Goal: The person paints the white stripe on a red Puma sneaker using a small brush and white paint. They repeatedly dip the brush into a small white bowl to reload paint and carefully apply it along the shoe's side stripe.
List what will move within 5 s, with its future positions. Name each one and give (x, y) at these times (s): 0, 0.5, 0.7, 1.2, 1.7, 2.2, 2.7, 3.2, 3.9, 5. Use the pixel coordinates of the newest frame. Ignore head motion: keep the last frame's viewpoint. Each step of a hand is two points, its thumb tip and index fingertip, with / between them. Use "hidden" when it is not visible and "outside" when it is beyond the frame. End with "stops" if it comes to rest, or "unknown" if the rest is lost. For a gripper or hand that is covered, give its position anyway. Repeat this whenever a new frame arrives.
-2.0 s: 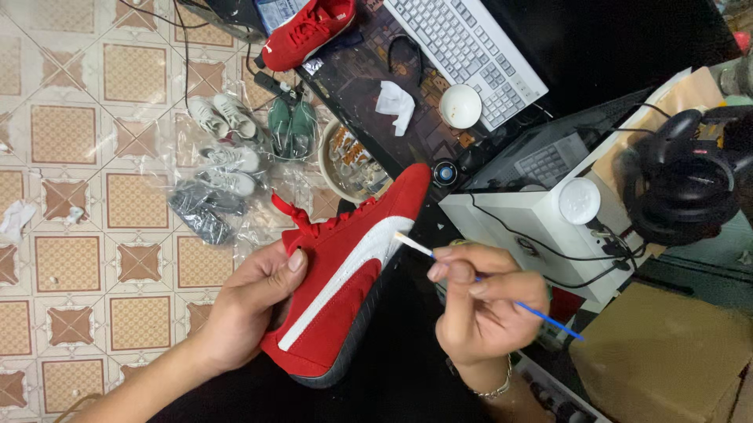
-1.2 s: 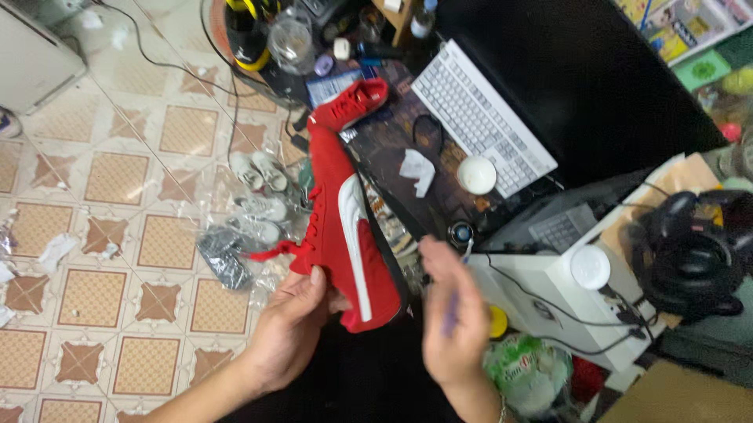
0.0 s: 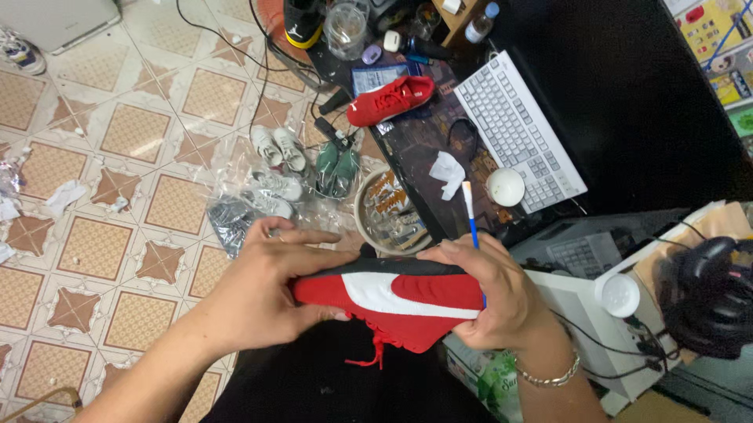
red sneaker with white stripe: (394, 301) (407, 322) (410, 324) (406, 329) (407, 350) (382, 272) (388, 273) (376, 269) (361, 271) (357, 272)
small blue paintbrush: (475, 242) (495, 259) (504, 264) (504, 259) (509, 241) (616, 319) (563, 347) (486, 380) (460, 395) (443, 397)
left hand: (341, 323)/(350, 261) (347, 377)/(393, 278) (342, 381)/(401, 278) (372, 316)/(410, 275) (445, 296)/(431, 280) (385, 213)/(378, 213) (384, 219)/(359, 188) (364, 239)/(324, 187) (358, 249)/(310, 189) (362, 256)/(311, 188)
right hand: (462, 304)/(451, 246) (473, 310)/(460, 275) (471, 305)/(472, 284) (464, 315)/(475, 271) (448, 308)/(470, 255) (592, 296)/(658, 247) (585, 370)/(584, 351) (461, 359)/(498, 379) (434, 379)/(462, 399) (421, 389)/(446, 408)

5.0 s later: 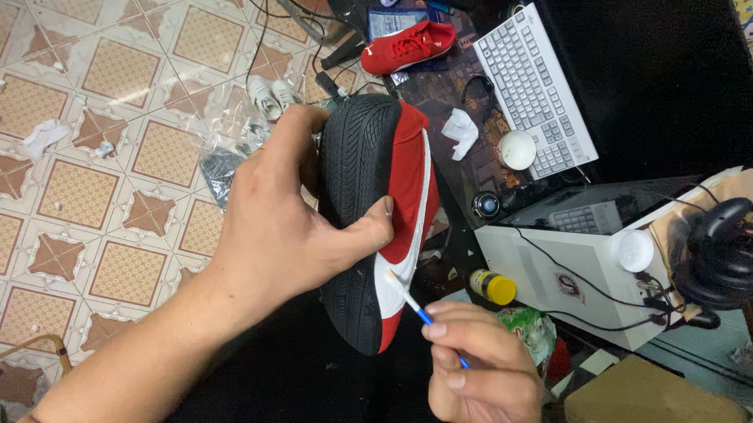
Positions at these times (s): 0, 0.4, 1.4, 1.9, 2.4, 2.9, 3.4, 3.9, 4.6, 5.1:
red sneaker with white stripe: (376, 221) (376, 222) (359, 245) (368, 249) (378, 252) (385, 257) stops
small blue paintbrush: (456, 351) (462, 358) (460, 356) (467, 360) (479, 368) (488, 349) (489, 347) (489, 351) stops
left hand: (383, 204)/(331, 127) (384, 201)/(333, 129) (351, 214)/(328, 141) (360, 219)/(349, 141) (364, 230)/(360, 144) (368, 240)/(370, 146) (371, 243)/(370, 148) (370, 241)/(371, 149) stops
right hand: (434, 343)/(461, 361) (436, 340)/(464, 359) (427, 340)/(455, 350) (431, 344)/(457, 354) (447, 345)/(478, 357) (459, 329)/(490, 344) (460, 332)/(487, 348) stops

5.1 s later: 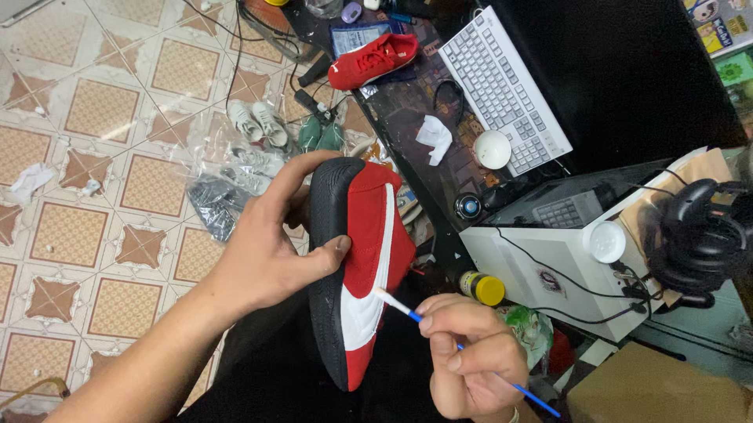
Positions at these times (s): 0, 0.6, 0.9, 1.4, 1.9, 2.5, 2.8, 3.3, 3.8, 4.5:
red sneaker with white stripe: (358, 269) (361, 269) (360, 269) (358, 268) (358, 267) (358, 265) (362, 264) (363, 266) (361, 260) (369, 242)
small blue paintbrush: (465, 350) (470, 334) (466, 337) (464, 357) (462, 358) (461, 374) (480, 345) (478, 336) (640, 323) (614, 302)
left hand: (341, 246)/(336, 158) (342, 247)/(338, 157) (342, 247)/(337, 159) (341, 245)/(336, 159) (341, 242)/(336, 161) (346, 236)/(336, 160) (351, 239)/(344, 157) (356, 242)/(347, 157) (351, 230)/(346, 154) (366, 217)/(365, 145)
right hand: (436, 329)/(460, 346) (440, 317)/(466, 335) (439, 318)/(465, 337) (435, 338)/(461, 355) (431, 346)/(460, 361) (430, 355)/(459, 367) (442, 328)/(476, 337) (447, 318)/(479, 329) (635, 297)/(641, 322) (609, 279)/(614, 289)

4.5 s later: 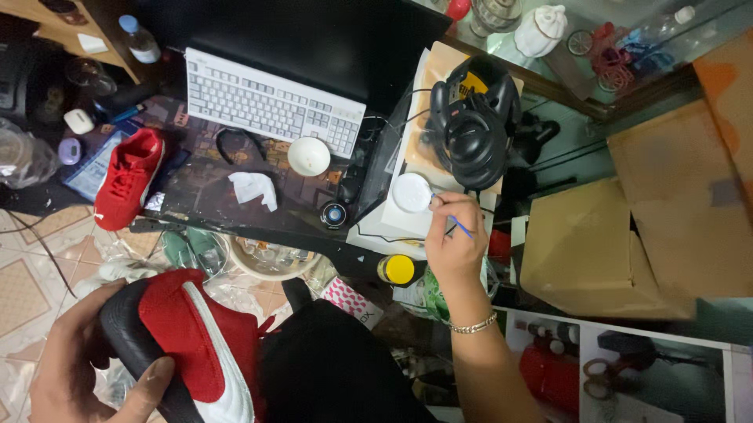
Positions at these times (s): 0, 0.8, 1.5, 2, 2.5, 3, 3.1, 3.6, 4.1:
red sneaker with white stripe: (200, 367) (206, 361) (206, 362) (181, 386) (155, 401) (146, 405) stops
small blue paintbrush: (452, 219) (456, 212) (463, 206) (342, 362) (306, 385) (309, 386) (311, 390) (313, 388) (318, 381)
left hand: (173, 352)/(111, 292) (182, 349)/(128, 283) (183, 344)/(137, 274) (172, 342)/(108, 279) (157, 353)/(84, 294) (153, 358)/(75, 297) (153, 358)/(74, 297) stops
right hand: (437, 201)/(443, 209) (440, 202)/(446, 209) (441, 194)/(450, 202) (322, 358)/(348, 350) (284, 385)/(303, 383) (286, 389)/(304, 387) (286, 387)/(306, 387) (286, 386)/(307, 384) (297, 378)/(315, 377)

